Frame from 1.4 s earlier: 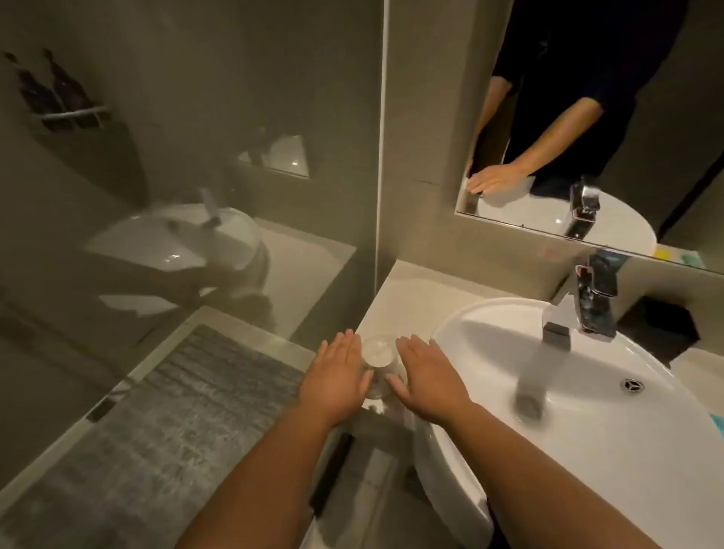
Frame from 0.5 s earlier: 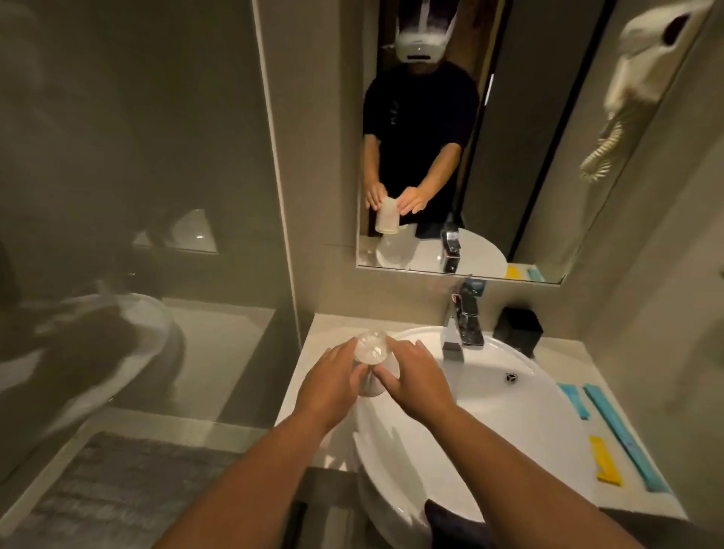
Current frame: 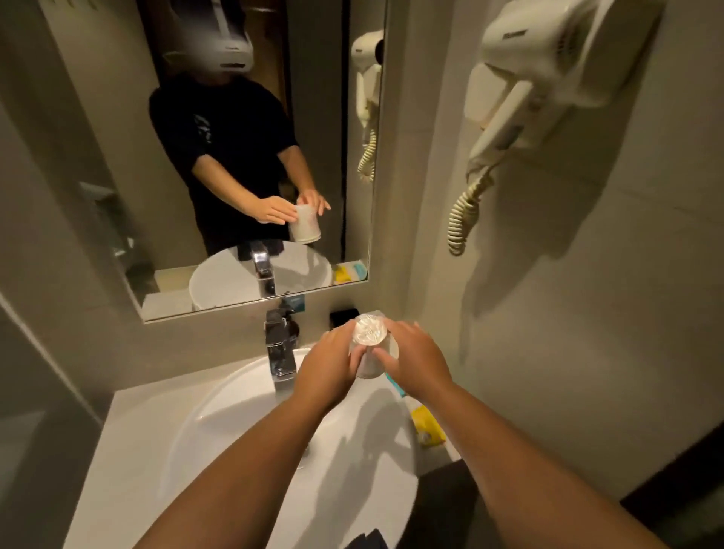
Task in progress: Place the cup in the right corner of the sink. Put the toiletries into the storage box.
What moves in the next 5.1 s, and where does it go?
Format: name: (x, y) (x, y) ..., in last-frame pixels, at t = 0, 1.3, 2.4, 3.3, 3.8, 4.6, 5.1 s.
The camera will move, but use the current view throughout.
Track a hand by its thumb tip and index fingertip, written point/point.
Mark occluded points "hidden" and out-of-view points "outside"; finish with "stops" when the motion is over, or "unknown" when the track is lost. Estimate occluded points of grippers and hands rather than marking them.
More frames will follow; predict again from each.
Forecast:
plastic-wrapped white cup: (370, 343) (393, 313) stops
small blue sachet: (396, 385) (396, 385) (419, 385) (382, 318) (344, 318) (344, 325) (344, 325)
small yellow sachet: (427, 426) (427, 426) (427, 426) (381, 305) (365, 309) (342, 316) (342, 316)
left hand: (364, 341)/(361, 318) (382, 322)/(381, 308) (343, 364)/(331, 352) stops
right hand: (375, 349)/(381, 324) (392, 316)/(396, 305) (419, 380)/(431, 378) (383, 312)/(379, 309) (346, 309)/(345, 310) (352, 312)/(352, 311) (433, 351)/(434, 361)

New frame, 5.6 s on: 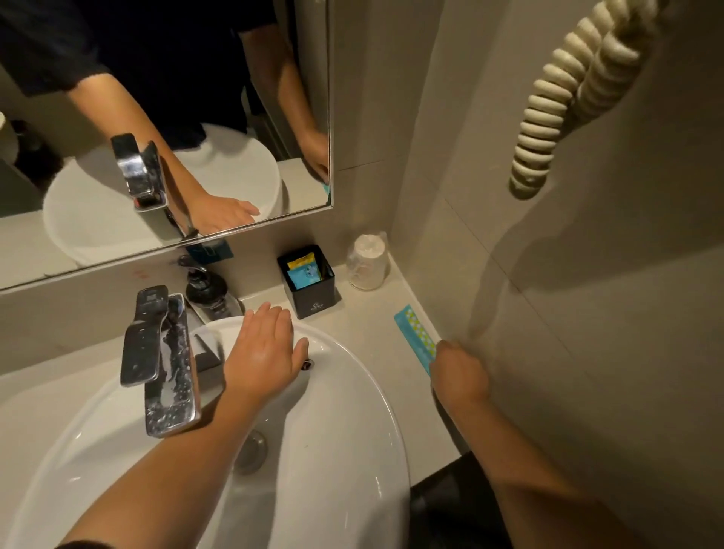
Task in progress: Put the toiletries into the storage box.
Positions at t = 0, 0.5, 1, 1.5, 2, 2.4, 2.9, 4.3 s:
long teal toiletry packet: (428, 353) (317, 208) (293, 246) stops
long white toiletry packet: hidden (430, 364) (430, 364) (430, 364) (424, 358) (340, 244) (311, 252) (310, 252)
left hand: (302, 338)/(287, 324) (301, 341)/(284, 319) (301, 339)/(284, 319) (301, 339)/(284, 324) (300, 337)/(284, 332) (303, 339)/(288, 316) (303, 340)/(287, 317) (293, 457)/(271, 417)
right hand: (438, 359)/(441, 357) (336, 230)/(343, 238) (310, 261)/(311, 266) (430, 329)/(433, 337) (436, 364)/(437, 363) (348, 245)/(345, 255) (317, 263)/(317, 272) (333, 452)/(335, 388)

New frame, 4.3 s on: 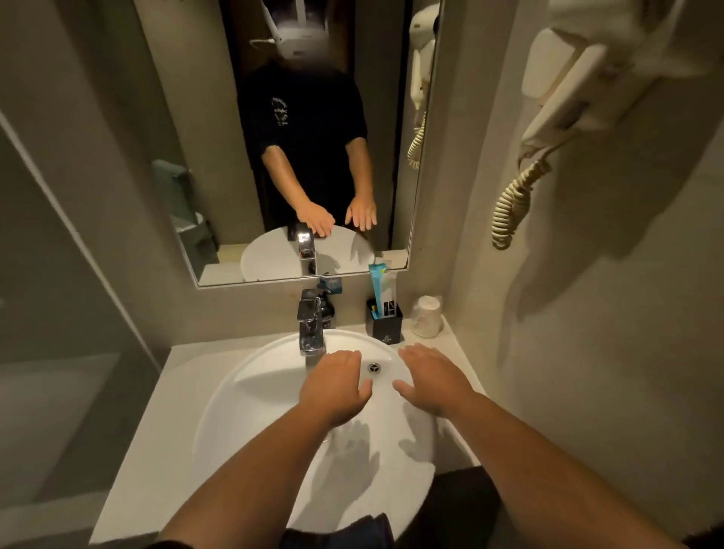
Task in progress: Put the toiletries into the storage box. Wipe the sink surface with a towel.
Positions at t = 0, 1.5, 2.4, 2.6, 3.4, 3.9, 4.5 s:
dark navy towel: (345, 534) outside (184, 413) (164, 376) (193, 364) (138, 529) (130, 502)
left hand: (370, 376)/(360, 359) outside (146, 429)/(159, 423) (130, 388)/(143, 380) (178, 373)/(196, 353) outside/(157, 530) (115, 491)/(128, 482)
right hand: (392, 381)/(397, 353) outside (211, 404)/(213, 377) (232, 381)/(241, 348) (238, 385)/(253, 355) (227, 384)/(251, 356) (246, 398)/(247, 353)

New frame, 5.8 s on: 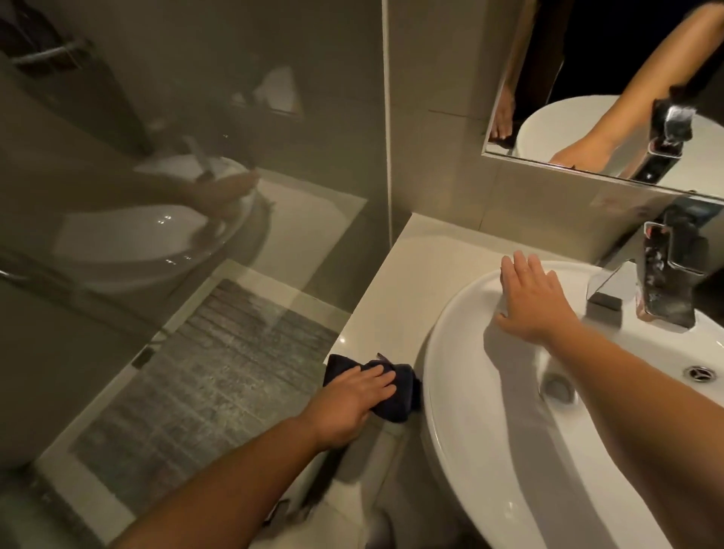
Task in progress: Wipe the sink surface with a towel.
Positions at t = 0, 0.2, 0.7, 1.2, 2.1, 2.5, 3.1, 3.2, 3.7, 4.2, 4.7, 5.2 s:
dark navy towel: (377, 386) (379, 406) (373, 326) (521, 249) (390, 356) (387, 396) (511, 425) (539, 422) (720, 495) outside outside outside
left hand: (367, 403)/(396, 378) (361, 420)/(386, 395) (366, 312)/(380, 307) (511, 257)/(532, 248) (383, 377)/(408, 364) (381, 418)/(401, 406) (478, 435)/(521, 414) (486, 442)/(543, 407) (627, 432)/(669, 390) outside outside (535, 502)/(526, 481)
right hand: (496, 317)/(508, 260) (496, 317)/(508, 260) (497, 314)/(508, 261) (500, 307)/(508, 263) (500, 313)/(508, 259) (501, 356)/(505, 328) (529, 380)/(487, 399) (544, 378)/(521, 380) outside outside outside outside

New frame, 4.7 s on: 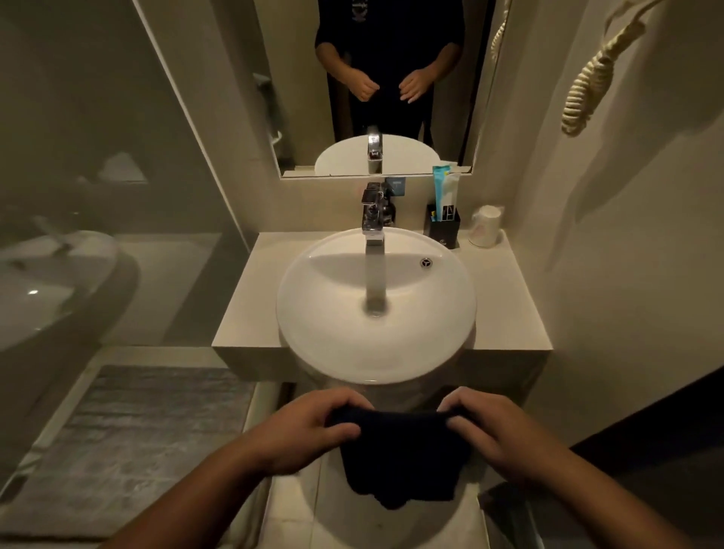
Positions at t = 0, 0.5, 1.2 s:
dark navy towel: (402, 453) (378, 379) (377, 385)
left hand: (359, 429)/(376, 417) (347, 345)/(345, 342) (367, 388)/(366, 370)
right hand: (444, 421)/(435, 422) (403, 353)/(408, 343) (391, 385)/(386, 369)

